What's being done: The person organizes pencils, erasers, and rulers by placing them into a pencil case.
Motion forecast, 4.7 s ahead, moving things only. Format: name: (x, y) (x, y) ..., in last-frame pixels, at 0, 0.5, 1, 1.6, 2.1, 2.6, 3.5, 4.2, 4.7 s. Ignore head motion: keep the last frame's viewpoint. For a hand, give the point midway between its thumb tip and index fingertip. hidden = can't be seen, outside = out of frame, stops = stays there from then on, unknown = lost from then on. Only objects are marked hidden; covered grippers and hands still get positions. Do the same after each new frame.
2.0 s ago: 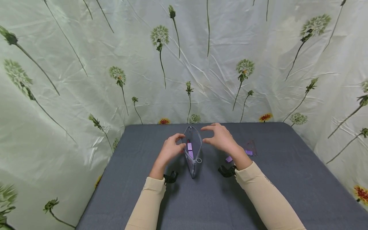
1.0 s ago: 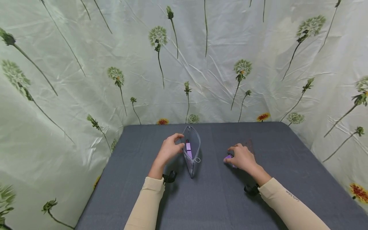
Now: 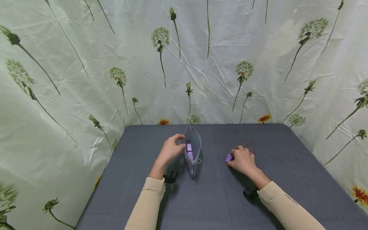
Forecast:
purple eraser: (229, 158) (224, 155) (217, 147) (198, 140) (193, 149) (193, 155) hidden hidden hidden
right hand: (227, 160) (223, 156) (215, 149) (196, 143) (191, 152) (191, 153) (220, 135) (240, 137) (246, 140)

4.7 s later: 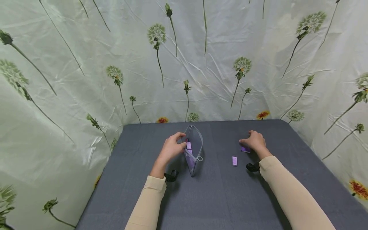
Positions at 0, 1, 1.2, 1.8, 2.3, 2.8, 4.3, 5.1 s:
clear triangle ruler: (246, 145) (247, 140) (246, 138) (237, 132) (217, 131) (199, 137) hidden hidden
right hand: (245, 137) (250, 138) (250, 136) (240, 130) (220, 129) (203, 134) (208, 131) (244, 143)

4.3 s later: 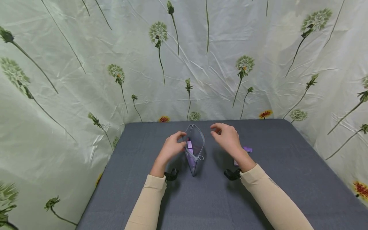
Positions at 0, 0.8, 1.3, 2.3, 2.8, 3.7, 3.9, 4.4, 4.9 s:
dark purple eraser: (248, 149) (248, 149) (248, 150) (244, 147) (236, 141) (210, 133) (204, 133) (196, 136) (193, 139)
right hand: (209, 130) (246, 143) (248, 150) (242, 149) (234, 142) (208, 134) (202, 134) (193, 138) (191, 141)

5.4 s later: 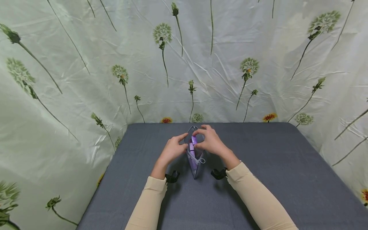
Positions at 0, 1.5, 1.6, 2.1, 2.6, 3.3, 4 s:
light purple eraser: (239, 165) (239, 165) (239, 165) (239, 165) (239, 164) (239, 166) (230, 163)
right hand: (192, 142) (219, 153) (221, 156) (232, 163) (237, 167) (237, 168) (228, 164)

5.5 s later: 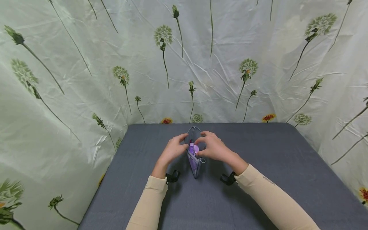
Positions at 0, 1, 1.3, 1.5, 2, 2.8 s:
gray mesh pencil case: (195, 152) (195, 153) (196, 152) (198, 153) (205, 155) (209, 157)
left hand: (187, 140) (187, 140) (188, 140) (191, 140) (202, 144) (212, 160)
right hand: (193, 151) (191, 152) (193, 147) (199, 144) (218, 141) (232, 151)

